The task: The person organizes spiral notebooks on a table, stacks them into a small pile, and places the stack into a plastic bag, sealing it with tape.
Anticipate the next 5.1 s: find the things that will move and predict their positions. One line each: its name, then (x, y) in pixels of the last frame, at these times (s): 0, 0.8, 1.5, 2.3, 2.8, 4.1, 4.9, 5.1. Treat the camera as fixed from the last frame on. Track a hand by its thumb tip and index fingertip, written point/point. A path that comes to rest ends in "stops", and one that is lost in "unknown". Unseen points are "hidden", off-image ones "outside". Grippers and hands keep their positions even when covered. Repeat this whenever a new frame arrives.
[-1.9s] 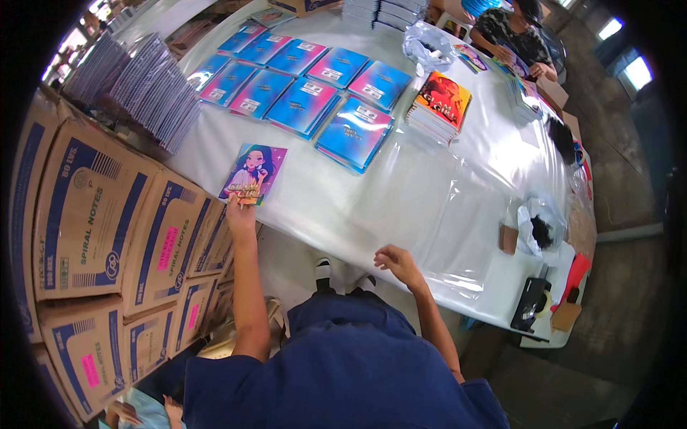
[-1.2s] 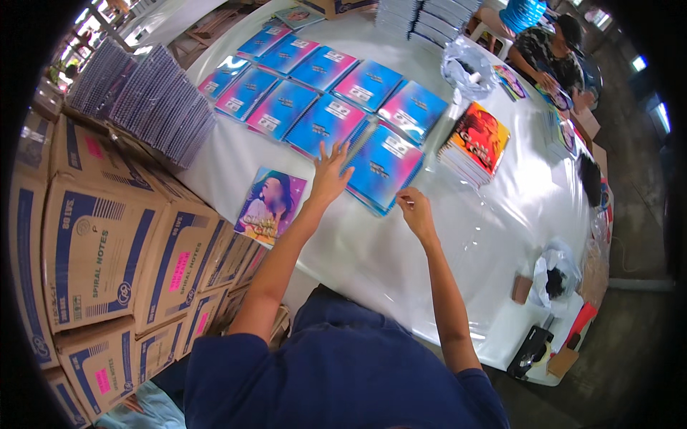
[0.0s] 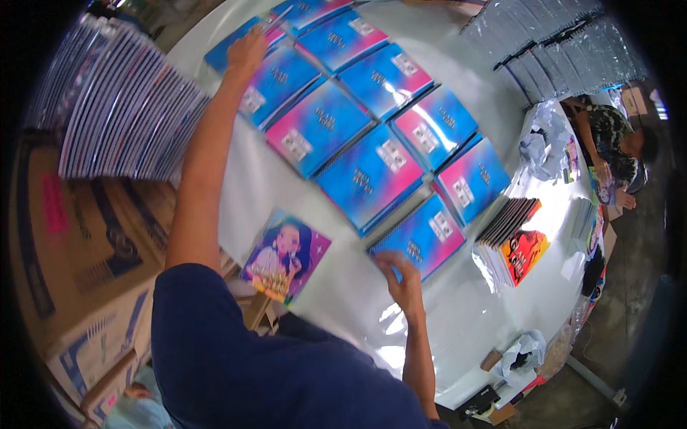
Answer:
purple illustrated spiral notebook: (286, 255) (281, 234) (183, 404) outside (210, 416) (286, 253) stops
blue and pink spiral notebook: (261, 30) (367, 309) (373, 298) (288, 334) (339, 363) (376, 174) stops
blue and pink spiral notebook: (277, 84) (277, 84) (277, 84) (277, 84) (277, 84) (277, 84) (267, 76) (366, 84)
left hand: (258, 39)/(255, 29) (252, 255)/(241, 243) (185, 418)/(166, 407) outside (190, 405)/(177, 386) (291, 62)/(282, 40) (290, 91)/(300, 63) (327, 100)/(366, 73)
right hand: (381, 263)/(382, 256) (389, 305)/(386, 295) (395, 290)/(393, 275) (314, 323)/(307, 303) (366, 353)/(363, 326) (404, 177)/(406, 168) (399, 180)/(404, 173) (410, 180)/(405, 175)

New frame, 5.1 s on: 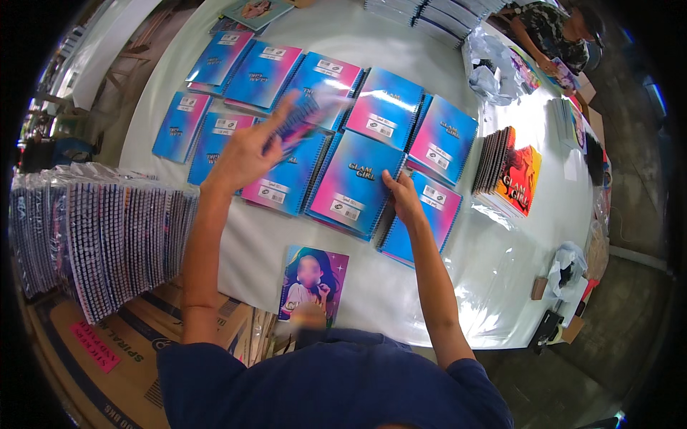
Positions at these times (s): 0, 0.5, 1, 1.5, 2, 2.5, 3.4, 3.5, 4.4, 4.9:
blue and pink spiral notebook: (355, 181) (395, 180) (448, 181) hidden hidden hidden hidden hidden hidden hidden
blue and pink spiral notebook: (301, 116) (352, 188) (363, 195) (374, 201) (371, 204) (363, 238) (349, 203) (349, 204) hidden hidden
blue and pink spiral notebook: (220, 59) (220, 59) (223, 57) (219, 52) (215, 34) (390, 211) (397, 204) (396, 204) (414, 205) (420, 215)
blue and pink spiral notebook: (262, 75) (262, 75) (262, 75) (262, 75) (262, 75) (262, 75) (259, 73) (260, 75) (368, 197) (368, 200)
left hand: (276, 146)/(295, 105) (314, 148)/(341, 139) (234, 66)/(213, 61) (200, 47)/(197, 28) (146, 69)/(134, 29) (357, 201)/(397, 204) (286, 85)/(270, 64) (287, 86)/(273, 66) (311, 153)/(302, 132) (299, 179)/(287, 152)
right hand: (386, 171)/(381, 167) (373, 181)/(378, 164) (441, 161)/(410, 148) (395, 199)/(401, 178) (389, 197)/(393, 177) (408, 181)/(391, 183) (406, 206)/(410, 197) (406, 206)/(410, 198) (406, 207)/(414, 193) (419, 213)/(426, 202)

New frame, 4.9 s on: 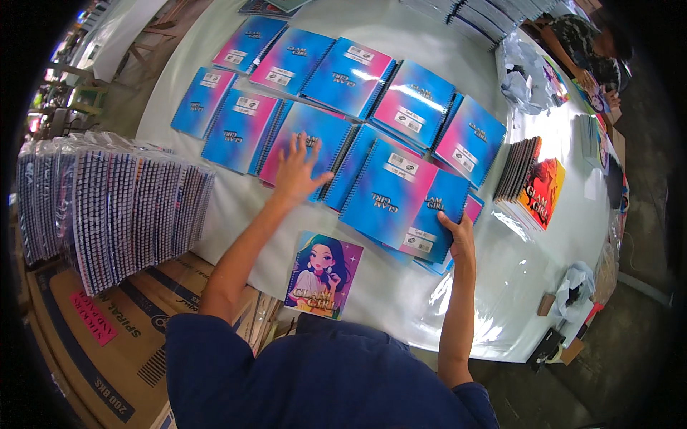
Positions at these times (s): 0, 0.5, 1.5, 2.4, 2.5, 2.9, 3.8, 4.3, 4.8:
blue and pink spiral notebook: (440, 214) (436, 215) (421, 240) hidden hidden hidden hidden hidden hidden
blue and pink spiral notebook: (389, 193) (386, 191) (367, 205) hidden hidden hidden hidden hidden hidden
blue and pink spiral notebook: (348, 77) (348, 77) (430, 178) (429, 239) (431, 268) (451, 239) (491, 252) (491, 264) hidden
blue and pink spiral notebook: (348, 168) (348, 168) (348, 168) (348, 168) (348, 168) (348, 168) (426, 263) (433, 271) hidden
blue and pink spiral notebook: (470, 211) (470, 211) (470, 211) (470, 211) (470, 211) (470, 211) (470, 211) (473, 263) (457, 288)
left hand: (320, 165)/(310, 136) (325, 160)/(314, 133) (381, 160)/(414, 167) (400, 251)/(397, 178) (403, 264)/(414, 193) (374, 241)/(392, 186) (425, 224)/(420, 184) (443, 263)/(482, 277) (470, 264)/(488, 249)
right hand: (439, 213)/(446, 202) (437, 210)/(444, 200) (474, 200)/(441, 198) (435, 257)/(449, 233) (440, 270)/(456, 245) (459, 249)/(464, 238) (472, 282)/(472, 268) (477, 288)/(474, 281) (478, 290)/(476, 277)

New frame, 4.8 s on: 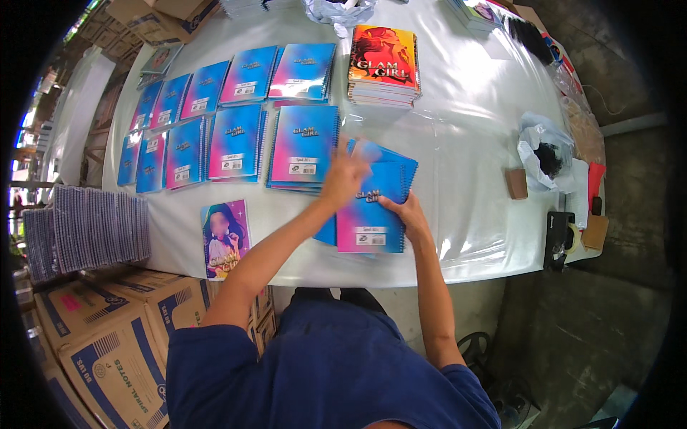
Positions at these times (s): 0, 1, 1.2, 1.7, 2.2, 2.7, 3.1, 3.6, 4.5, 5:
blue and pink spiral notebook: (305, 144) (369, 212) (367, 210) (372, 209) hidden hidden hidden hidden hidden hidden
blue and pink spiral notebook: (303, 71) (303, 71) (303, 71) (321, 70) (374, 216) (387, 233) (388, 215) (388, 217) (390, 219) (392, 204)
left hand: (366, 172)/(369, 145) (325, 209)/(353, 213) (329, 106)/(331, 83) (317, 99)/(320, 72) (344, 215)/(319, 168) (353, 256)/(353, 186) (371, 235)/(351, 165) (338, 208)/(353, 183) (339, 217)/(361, 188) (349, 181)/(351, 155)
right hand: (388, 193)/(390, 186) (388, 192)/(385, 182) (379, 204)/(386, 186) (388, 198)/(391, 188) (385, 213)/(395, 185) (402, 238)/(415, 202) (389, 240)/(416, 195) (397, 233)/(408, 203) (399, 231)/(411, 204) (406, 212)/(412, 195)

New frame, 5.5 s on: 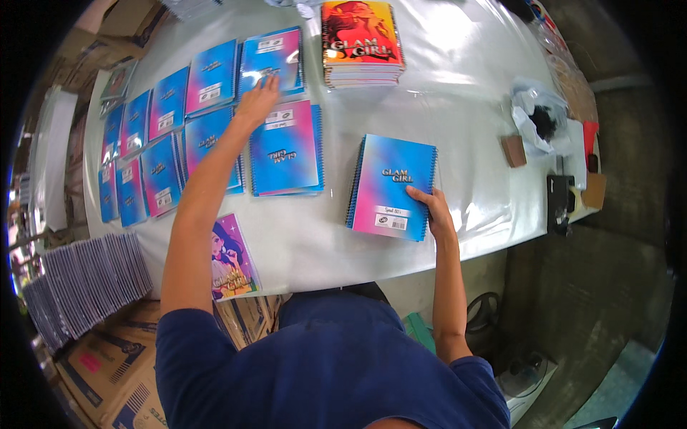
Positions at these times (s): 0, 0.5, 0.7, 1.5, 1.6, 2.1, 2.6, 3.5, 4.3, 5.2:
blue and pink spiral notebook: (394, 187) (411, 188) (410, 182) hidden hidden hidden hidden hidden hidden hidden
blue and pink spiral notebook: (269, 63) (371, 187) (368, 187) (442, 226) (444, 217) (436, 195) (440, 201) (450, 170) stops
clear plastic wrapping sheet: (429, 150) (429, 150) (429, 150) (429, 150) (429, 150) (429, 150) (429, 150) (429, 150) (432, 182) (491, 176)
left hand: (276, 94)/(276, 75) (370, 237)/(380, 214) (357, 192)/(338, 156) (405, 228)/(386, 159) (410, 224)/(395, 158) (387, 208)/(380, 160) (384, 211)/(382, 173) (404, 157)/(399, 149) (368, 175)/(371, 154) (481, 166)/(467, 128)
right hand: (409, 190)/(409, 186) (419, 181)/(407, 183) (397, 190)/(406, 184) (431, 236)/(450, 187) (432, 231)/(453, 183) (430, 216)/(448, 177) (439, 217)/(453, 174) (445, 160)/(448, 161) (497, 204)/(506, 209) (474, 216)/(477, 212)

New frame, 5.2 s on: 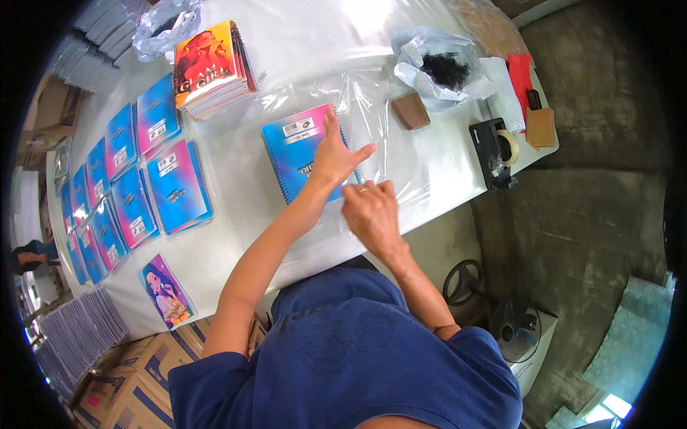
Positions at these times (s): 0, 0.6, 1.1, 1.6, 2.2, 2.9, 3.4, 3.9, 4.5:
clear plastic wrapping sheet: (354, 150) (340, 156) (338, 158) (338, 158) (330, 150) (301, 176) (304, 164) stops
left hand: (355, 142)/(327, 107) (319, 160)/(269, 139) (312, 165)/(268, 140) (314, 166)/(270, 139) (311, 167)/(270, 138) (256, 239)/(231, 218) (298, 218)/(294, 180) (309, 143)/(264, 116) (287, 168)/(259, 147)
right hand: (353, 199)/(351, 195) (332, 217)/(325, 205) (401, 148)/(397, 125) (348, 151)/(335, 141) (318, 98)/(311, 83) (330, 187)/(322, 182) (311, 179)/(314, 178) (315, 179)/(321, 181) (307, 184)/(314, 185)

